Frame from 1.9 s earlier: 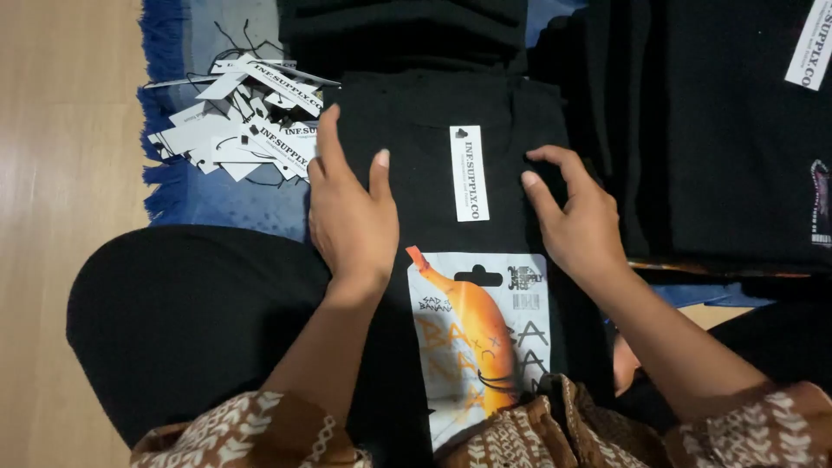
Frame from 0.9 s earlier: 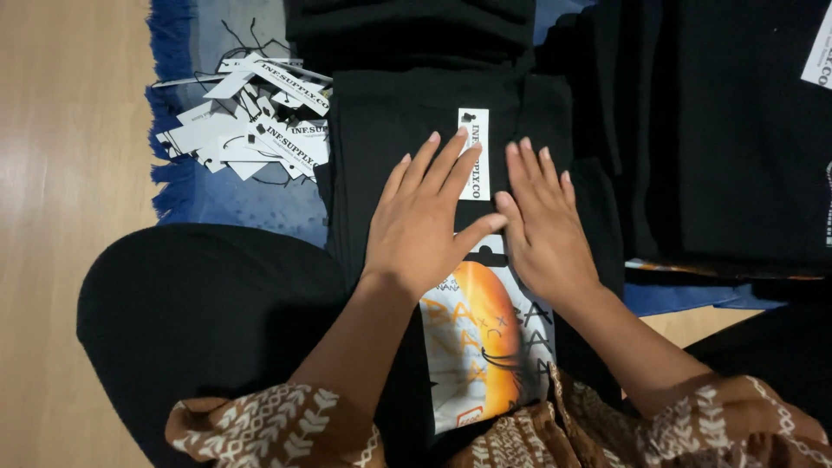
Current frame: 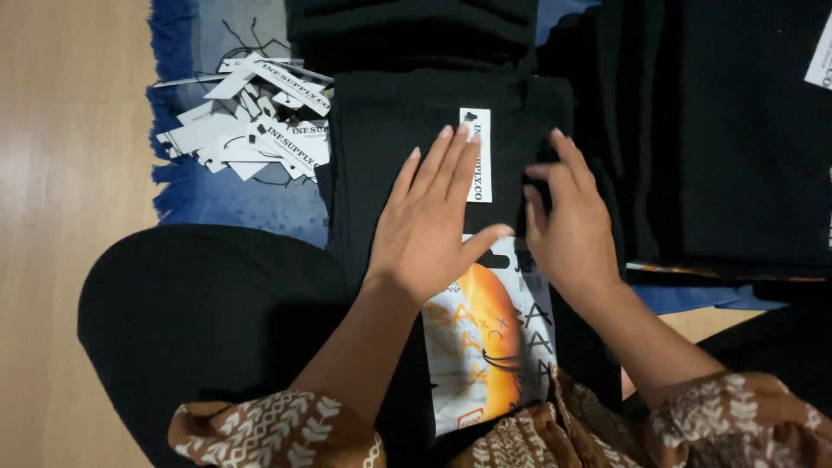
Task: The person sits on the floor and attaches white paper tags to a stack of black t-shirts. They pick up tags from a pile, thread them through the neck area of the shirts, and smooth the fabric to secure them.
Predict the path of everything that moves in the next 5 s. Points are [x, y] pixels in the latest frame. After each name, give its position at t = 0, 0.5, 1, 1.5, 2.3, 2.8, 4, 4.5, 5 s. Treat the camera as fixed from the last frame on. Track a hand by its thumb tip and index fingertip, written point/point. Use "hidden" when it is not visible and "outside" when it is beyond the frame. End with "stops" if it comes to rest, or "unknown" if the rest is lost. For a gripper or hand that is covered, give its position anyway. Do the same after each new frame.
white paper brand tag: [476, 155] [474, 132] [471, 138] [477, 149] stops
left hand: [502, 229]/[472, 139] [468, 164]/[466, 136] [469, 165]/[465, 136] [489, 191]/[471, 154] [449, 149]/[432, 113] [435, 169]/[394, 132] [356, 152]/[349, 159] [401, 188]/[329, 145] [407, 196]/[359, 125]
right hand: [533, 198]/[535, 175] [519, 199]/[500, 135] [525, 204]/[485, 138] [517, 195]/[494, 142] [512, 164]/[514, 121] [519, 189]/[538, 146] [583, 173]/[565, 202] [520, 222]/[559, 217] [515, 225]/[544, 159]

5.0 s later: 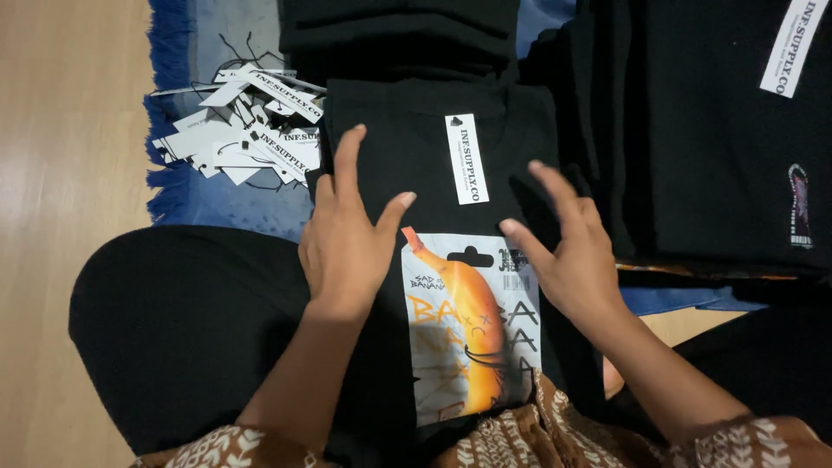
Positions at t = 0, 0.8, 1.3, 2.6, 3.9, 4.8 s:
left hand: [401, 201]/[354, 133] [501, 229]/[462, 147] [457, 177]/[462, 140] [458, 173]/[453, 141] [407, 160]/[384, 124] [365, 162]/[345, 168]
right hand: [507, 229]/[534, 165] [509, 212]/[488, 163] [518, 215]/[480, 144] [469, 172]/[480, 171] [496, 174]/[517, 136] [530, 199]/[553, 200]

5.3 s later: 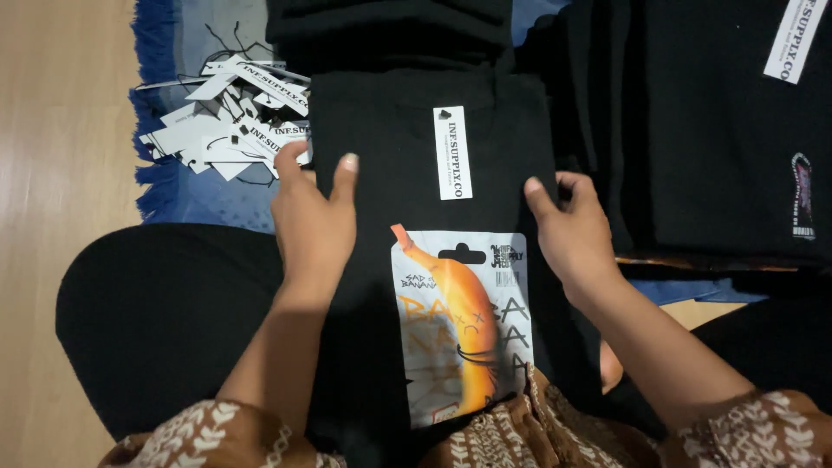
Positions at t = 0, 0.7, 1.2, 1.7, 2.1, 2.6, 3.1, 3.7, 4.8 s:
white paper brand tag: [452, 152] [452, 152] [452, 152] [447, 164] [439, 157] [430, 151] [428, 151] [430, 152] [434, 161]
left hand: [346, 161]/[301, 148] [358, 164]/[318, 168] [355, 184]/[297, 117] [481, 214]/[433, 134] [463, 196]/[439, 142] [450, 181]/[431, 138] [447, 181]/[429, 138] [447, 182]/[429, 139] [461, 194]/[443, 147]
right hand: [531, 182]/[551, 182] [526, 196]/[577, 145] [517, 206]/[523, 157] [497, 230]/[465, 153] [499, 223]/[463, 151] [495, 223]/[450, 150] [488, 240]/[454, 142] [497, 215]/[450, 162] [484, 224]/[444, 168]

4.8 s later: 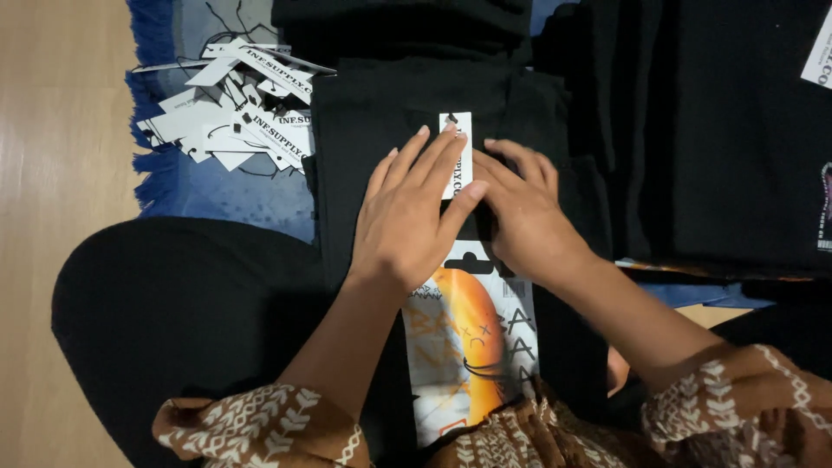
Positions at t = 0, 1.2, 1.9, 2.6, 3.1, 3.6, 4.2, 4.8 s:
white paper brand tag: [456, 155] [452, 158] [442, 178] [442, 178] [442, 178] [442, 178] [454, 150] [449, 137]
left hand: [478, 189]/[460, 139] [478, 198]/[457, 145] [409, 104]/[412, 57] [446, 117]/[439, 118] [444, 124]/[441, 117] [414, 132]/[390, 110] [494, 240]/[458, 133] [460, 174]/[450, 128]
right hand: [497, 220]/[459, 160] [515, 205]/[503, 139] [519, 137]/[513, 66] [497, 130]/[495, 116] [488, 131]/[494, 122] [511, 161]/[499, 114] [513, 194]/[491, 142] [510, 207]/[465, 137]

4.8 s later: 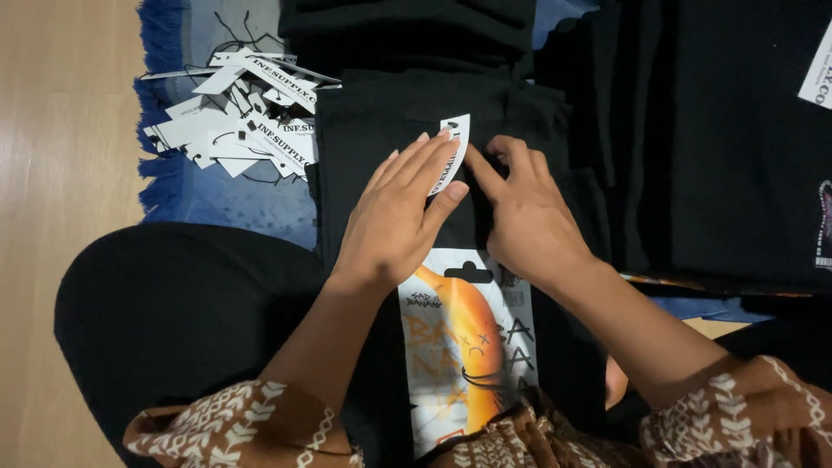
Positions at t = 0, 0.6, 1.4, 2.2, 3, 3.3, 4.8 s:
white paper brand tag: [451, 156] [452, 160] [470, 166] stops
left hand: [462, 190]/[453, 144] [466, 196]/[451, 148] [412, 144]/[410, 115] [347, 159]/[310, 149] [341, 149]/[331, 148] [374, 159]/[335, 155] [396, 179]/[326, 149]
right hand: [513, 222]/[467, 152] [496, 234]/[460, 166] [511, 190]/[505, 135] [524, 203]/[556, 160] [518, 189]/[550, 177] [518, 195]/[532, 181] [508, 205]/[522, 172]

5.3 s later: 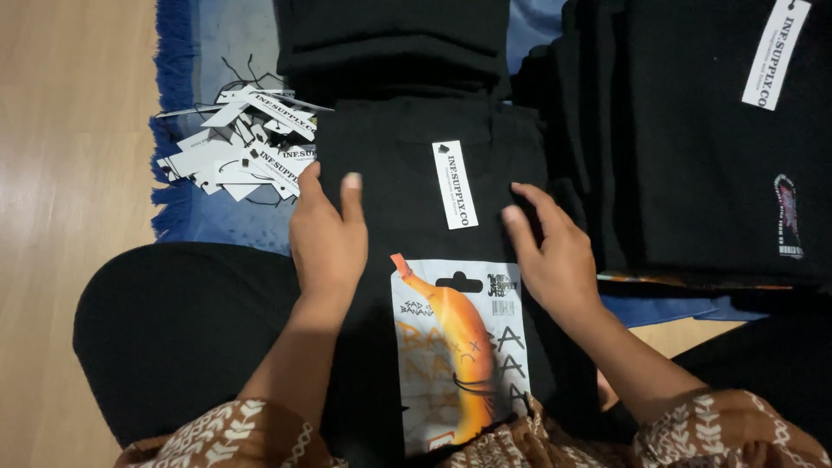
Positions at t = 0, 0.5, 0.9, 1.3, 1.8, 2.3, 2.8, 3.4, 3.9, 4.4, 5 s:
black t-shirt with banana print: [443, 281] [445, 280] [450, 283] [470, 285] [689, 234] outside outside outside outside outside outside
white paper brand tag: [454, 185] [454, 185] [454, 185] [454, 185] [573, 94] outside outside outside outside stops
left hand: [347, 180]/[315, 168] [360, 190]/[315, 171] [371, 192]/[319, 180] [381, 202]/[370, 157] [486, 126]/[505, 91] [830, 20]/outside [782, 68]/[825, 4] outside [825, 102]/[716, 45] [733, 139]/[621, 145] [559, 213]/[555, 167]
right hand: [511, 215]/[511, 187] [521, 228]/[510, 197] [521, 243]/[518, 210] [545, 257]/[526, 212] [718, 185]/[715, 128] outside outside outside outside [788, 174]/outside [620, 242]/[632, 173]

